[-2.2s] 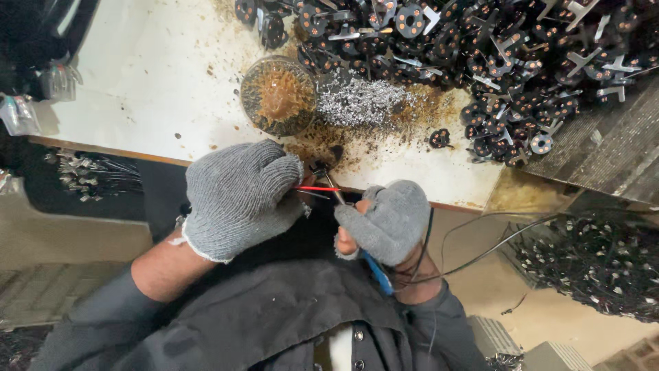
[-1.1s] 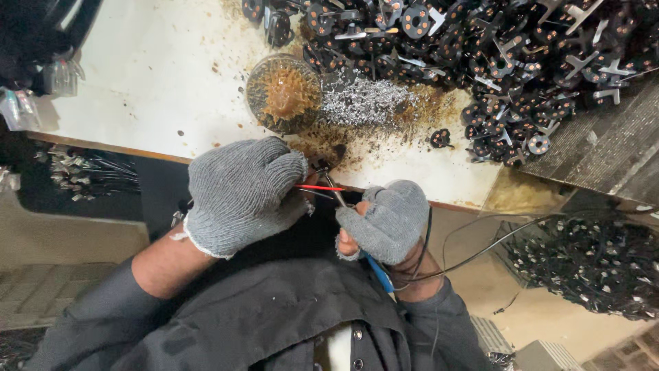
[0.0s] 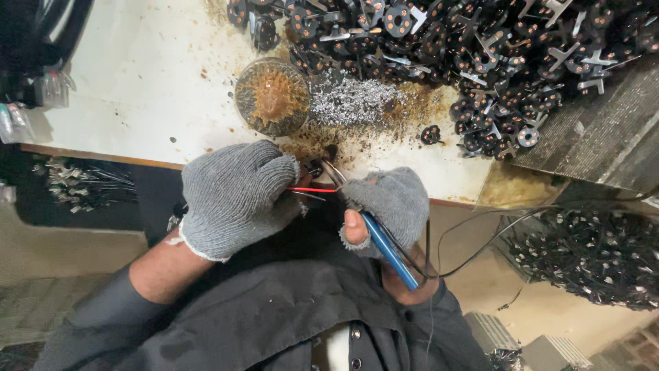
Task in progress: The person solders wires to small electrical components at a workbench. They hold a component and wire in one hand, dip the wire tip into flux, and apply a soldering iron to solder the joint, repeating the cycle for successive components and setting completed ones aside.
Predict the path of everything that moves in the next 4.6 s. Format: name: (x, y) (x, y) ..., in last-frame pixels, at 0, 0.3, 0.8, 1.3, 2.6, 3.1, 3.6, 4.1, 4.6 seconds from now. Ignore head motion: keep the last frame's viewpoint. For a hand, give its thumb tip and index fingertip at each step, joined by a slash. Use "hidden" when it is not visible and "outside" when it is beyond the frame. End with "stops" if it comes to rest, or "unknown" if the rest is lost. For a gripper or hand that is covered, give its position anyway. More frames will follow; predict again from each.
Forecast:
blue-handled soldering iron: (373, 229) (379, 230) (372, 233) (365, 237) (372, 241) (404, 202) (389, 199) (393, 204) (402, 203)
red and green wires with black connector: (304, 182) (303, 182) (303, 182) (305, 180) (303, 182) (303, 182) (309, 181) (307, 182) (198, 124)
left hand: (294, 202)/(287, 183) (294, 199)/(287, 181) (296, 202)/(287, 184) (298, 200)/(291, 175) (298, 199)/(289, 179) (305, 200)/(296, 173) (303, 204)/(298, 197) (307, 211)/(301, 198) (245, 145)/(226, 158)
right hand: (340, 215)/(348, 194) (346, 215)/(357, 198) (345, 222)/(351, 208) (328, 228)/(333, 209) (346, 227)/(352, 219) (362, 204)/(382, 195) (329, 202)/(380, 180) (331, 202)/(351, 192) (342, 182)/(388, 175)

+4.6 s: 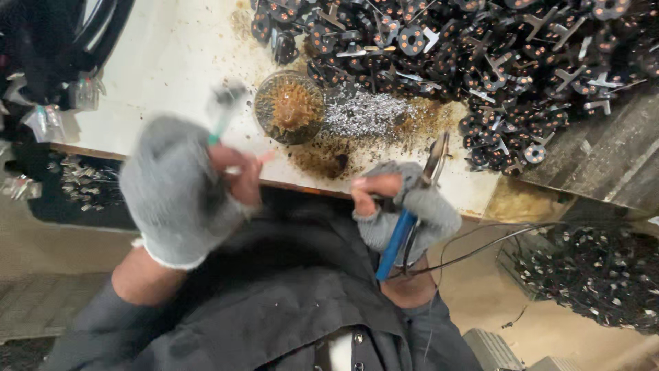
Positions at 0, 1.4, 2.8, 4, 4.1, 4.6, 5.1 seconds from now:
blue-handled soldering iron: (410, 214) (398, 231) (363, 209) (360, 240) (360, 242) (370, 244) (367, 245)
red and green wires with black connector: (218, 132) (331, 217) (316, 182) (311, 173) stops
left hand: (261, 153)/(243, 165) (321, 267)/(308, 248) (310, 184)/(292, 193) (309, 192)/(296, 183) (309, 193)/(295, 186) (312, 190)/(295, 188) (311, 186)/(296, 185)
right hand: (352, 192)/(398, 187) (334, 211)/(351, 194) (319, 191)/(334, 181) (338, 233)/(336, 218) (336, 233)/(335, 217) (345, 232)/(346, 214) (344, 230)/(342, 218)

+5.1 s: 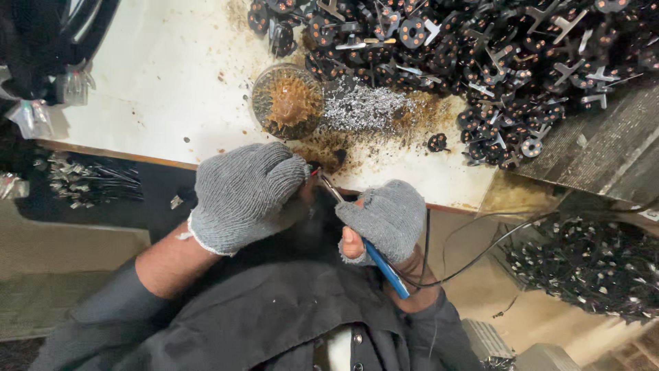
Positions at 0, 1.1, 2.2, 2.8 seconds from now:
blue-handled soldering iron: (366, 239) (396, 225) (462, 197) (368, 202)
small round black component: (437, 142) (437, 142) (417, 152) (322, 170)
left hand: (310, 181)/(295, 180) (307, 191)/(295, 184) (311, 189)/(293, 187) (302, 197)/(301, 181)
right hand: (343, 224)/(341, 213) (370, 235)/(382, 204) (421, 158)/(489, 155) (326, 183)/(340, 178)

